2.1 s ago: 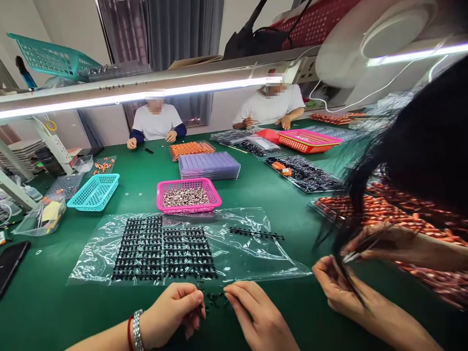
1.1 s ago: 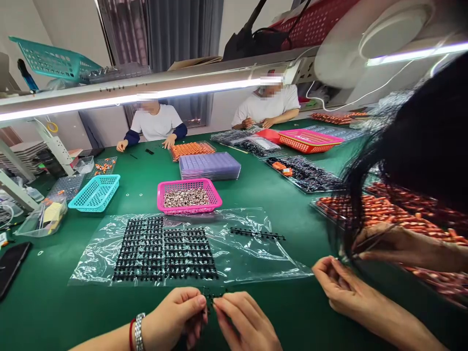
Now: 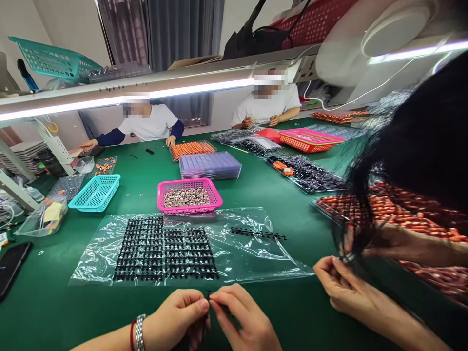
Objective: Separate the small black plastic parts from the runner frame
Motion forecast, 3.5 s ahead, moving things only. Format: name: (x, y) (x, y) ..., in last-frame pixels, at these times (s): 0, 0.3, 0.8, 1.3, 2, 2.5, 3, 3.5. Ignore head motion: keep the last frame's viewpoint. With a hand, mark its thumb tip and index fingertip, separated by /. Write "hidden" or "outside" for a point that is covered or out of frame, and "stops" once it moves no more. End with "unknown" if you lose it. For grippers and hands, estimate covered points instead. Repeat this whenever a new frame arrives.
black plastic runner strip: (209, 295) (211, 295) (212, 297) (215, 297) (214, 297) (209, 293) (221, 283) (217, 286)
left hand: (213, 301)/(206, 322) (207, 293)/(201, 312) (213, 299)/(205, 320) (210, 301)/(203, 320) (202, 279)/(199, 297) (209, 299)/(207, 310) (201, 287)/(196, 288) (200, 285)/(192, 290)
right hand: (215, 303)/(210, 306) (226, 296)/(225, 306) (222, 298)/(219, 303) (230, 296)/(226, 298) (231, 306)/(223, 303) (219, 297)/(211, 286) (252, 286)/(244, 281) (243, 290)/(236, 286)

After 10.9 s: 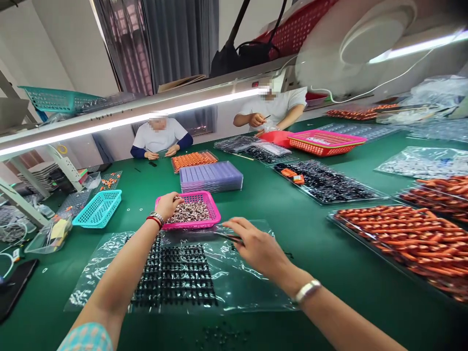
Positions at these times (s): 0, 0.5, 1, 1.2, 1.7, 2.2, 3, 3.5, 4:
pink basket of small metal parts: (189, 211) (193, 212) (200, 200) (217, 194) (226, 259) (178, 282) (108, 314) (115, 306) (104, 270)
clear plastic sheet with black runner frames: (183, 270) (183, 270) (192, 270) (197, 247) (190, 234) (186, 225) stops
dark metal tweezers: (229, 237) (212, 227) (226, 211) (253, 210) (282, 298) (219, 303) (149, 309) (136, 258) (96, 237)
teal plastic basket: (98, 209) (98, 209) (98, 209) (98, 209) (98, 209) (98, 209) (98, 209) (98, 209) (92, 227)
left hand: (184, 200)/(182, 203) (176, 209)/(175, 210) (190, 252)/(190, 253) (190, 232)/(189, 233) unknown
right hand: (239, 238)/(223, 228) (218, 226)/(211, 227) (231, 213)/(222, 208) (253, 211)/(244, 206) (282, 284)/(267, 278) unknown

